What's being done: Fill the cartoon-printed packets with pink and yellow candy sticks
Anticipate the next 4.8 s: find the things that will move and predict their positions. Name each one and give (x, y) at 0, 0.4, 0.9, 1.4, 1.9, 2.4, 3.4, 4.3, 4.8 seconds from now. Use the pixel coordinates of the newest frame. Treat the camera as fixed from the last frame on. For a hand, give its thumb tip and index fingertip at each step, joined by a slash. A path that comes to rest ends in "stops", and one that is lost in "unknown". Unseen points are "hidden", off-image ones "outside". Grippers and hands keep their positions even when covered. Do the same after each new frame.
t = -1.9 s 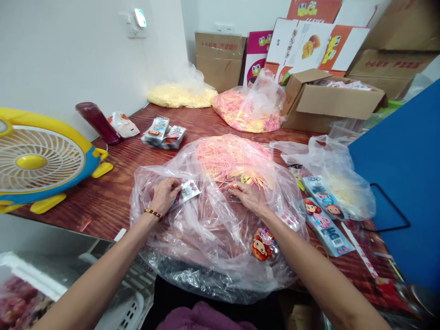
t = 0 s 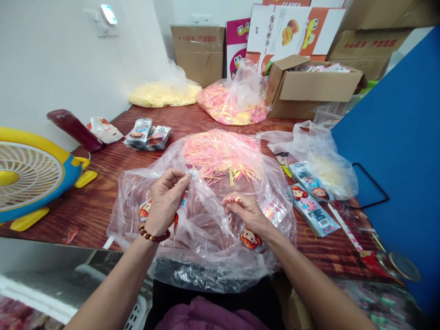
cartoon-printed packet: (181, 200) (202, 216) (203, 231) (204, 230) (208, 227) (214, 217) (220, 199) (264, 224) (255, 226)
bunch of pink and yellow candy sticks: (233, 201) (237, 201) (230, 190) (228, 191) (252, 178) (249, 179) (225, 192) (266, 215) (263, 216)
left hand: (191, 177)/(187, 180) (209, 189)/(203, 192) (219, 205)/(212, 213) (222, 207)/(217, 215) (222, 204)/(222, 213) (228, 193)/(229, 201) (224, 179)/(230, 181) (260, 244)/(265, 232) (178, 196)/(180, 194)
right hand: (228, 203)/(223, 206) (233, 204)/(226, 206) (228, 194)/(229, 202) (225, 197)/(230, 203) (245, 175)/(242, 180) (244, 173)/(229, 174) (237, 185)/(237, 188) (274, 194)/(274, 192) (242, 170)/(238, 168)

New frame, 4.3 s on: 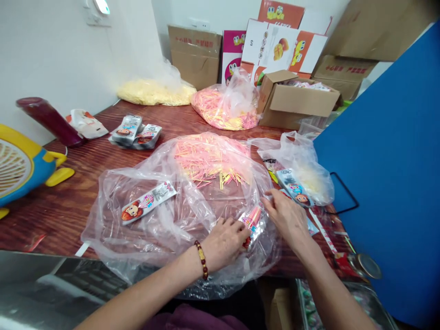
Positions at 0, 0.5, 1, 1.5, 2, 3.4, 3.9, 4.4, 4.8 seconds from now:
cartoon-printed packet: (250, 227) (241, 230) stops
cartoon-printed packet: (148, 203) (148, 203) (148, 203) (148, 203) (144, 201) (195, 216) (200, 222) (209, 212) (210, 211)
bunch of pink and yellow candy sticks: hidden hidden hidden hidden (226, 176) (220, 183) (222, 185) (254, 171) (244, 178)
left hand: (246, 247)/(251, 236) (165, 199)/(167, 197) unknown
right hand: (260, 198)/(261, 197) (231, 174)/(228, 172) (227, 174)/(224, 174) (223, 175)/(221, 178) (217, 176)/(220, 174) (218, 188)/(220, 193) (219, 190)/(224, 196) (252, 163)/(249, 160) (242, 170)/(234, 173)

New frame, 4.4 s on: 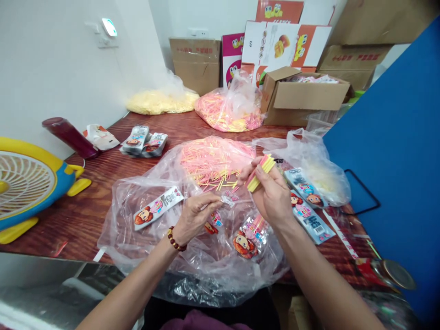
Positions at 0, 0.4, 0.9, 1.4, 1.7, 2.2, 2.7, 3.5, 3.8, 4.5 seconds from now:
cartoon-printed packet: (215, 218) (216, 217) (221, 209) (220, 199) (228, 199) (252, 232) (254, 230) (247, 235) stops
cartoon-printed packet: (158, 207) (158, 207) (158, 207) (158, 207) (158, 207) (158, 207) (158, 207) (158, 207) (158, 207) (147, 210)
bunch of pink and yellow candy sticks: (260, 173) (250, 181) (239, 185) (230, 190) (236, 192) (261, 221) (258, 219) stops
left hand: (221, 204)/(224, 208) (222, 199)/(226, 200) (227, 195)/(229, 194) (221, 188)/(226, 186) (228, 190)/(234, 188) (243, 218)/(249, 211) (250, 244)/(256, 238) (169, 199)/(165, 195) (169, 197)/(166, 192) (162, 193)/(163, 194)
right hand: (256, 166)/(253, 164) (246, 175)/(238, 178) (232, 182)/(227, 176) (238, 191)/(232, 175) (244, 191)/(240, 195) (270, 212)/(274, 223) (244, 181)/(242, 181) (243, 180)/(242, 179) (236, 182)/(235, 183) (230, 184)/(230, 186)

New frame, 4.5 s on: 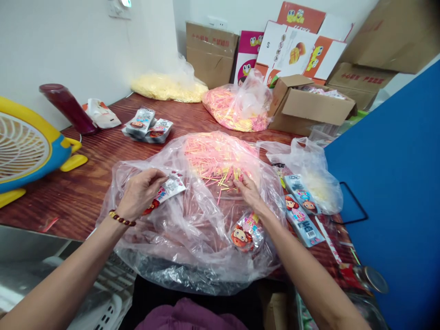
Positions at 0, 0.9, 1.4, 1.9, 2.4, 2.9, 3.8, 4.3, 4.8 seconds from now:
cartoon-printed packet: (161, 194) (199, 204) (214, 216) (216, 222) (218, 218) (222, 217) (220, 215) (224, 215) (228, 210)
bunch of pink and yellow candy sticks: (238, 176) (236, 183) (240, 186) (236, 188) (257, 184) (261, 181) (265, 181) (265, 184) (248, 189)
left hand: (168, 180)/(168, 182) (203, 184)/(198, 187) (221, 196)/(214, 203) (225, 201)/(218, 207) (226, 199)/(221, 209) (229, 196)/(222, 207) (231, 198)/(226, 208) (232, 199)/(226, 211) (235, 196)/(235, 199)
right hand: (234, 181)/(233, 183) (228, 185)/(227, 187) (232, 190)/(232, 194) (230, 194)/(236, 200) (250, 178)/(246, 180) (259, 169)/(253, 170) (264, 171)/(259, 174) (266, 173)/(257, 177) (242, 186)/(235, 183)

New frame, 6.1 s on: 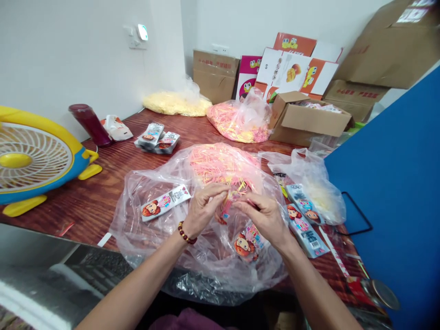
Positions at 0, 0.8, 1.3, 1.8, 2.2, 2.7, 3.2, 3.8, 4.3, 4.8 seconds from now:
cartoon-printed packet: (225, 207) (234, 213) (240, 224) (254, 238) (250, 239) stops
bunch of pink and yellow candy sticks: (230, 199) (240, 203) (247, 212) (259, 227) (258, 228) (258, 228) (258, 228) (258, 228) (258, 228) hidden
left hand: (224, 195)/(232, 190) (245, 212)/(238, 213) (249, 221)/(240, 225) (247, 239)/(251, 229) (235, 228)/(239, 218) (178, 197)/(176, 190) (180, 197)/(177, 190) (178, 190)/(179, 192) stops
right hand: (238, 199)/(237, 206) (252, 199)/(254, 205) (254, 213)/(257, 219) (270, 227)/(276, 232) (247, 190)/(245, 192) (246, 183)/(245, 182) unknown

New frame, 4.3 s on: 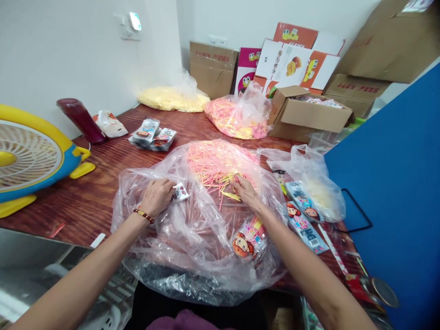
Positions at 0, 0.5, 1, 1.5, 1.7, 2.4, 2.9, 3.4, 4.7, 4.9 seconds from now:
cartoon-printed packet: (173, 194) (173, 194) (172, 194) (175, 205) (191, 214) (205, 221) (213, 225) (219, 221) (222, 204) (222, 201)
bunch of pink and yellow candy sticks: hidden (230, 188) (232, 188) (233, 191) (234, 189) (240, 186) (228, 190) (257, 180) (224, 198) (224, 195)
left hand: (174, 188)/(176, 187) (174, 188)/(175, 189) (173, 186)/(175, 185) (183, 186)/(186, 186) (200, 189)/(197, 193) (214, 201)/(208, 204) (222, 203)/(215, 211) (224, 202)/(223, 212) (221, 192)/(225, 191) (221, 190)/(225, 190)
right hand: (232, 182)/(229, 186) (226, 190)/(223, 190) (226, 190)/(226, 192) (226, 190)/(227, 195) (227, 190)/(226, 194) (236, 180)/(234, 180) (223, 198)/(227, 204) (256, 174)/(251, 175) (237, 194)/(234, 197) (238, 190)/(237, 194)

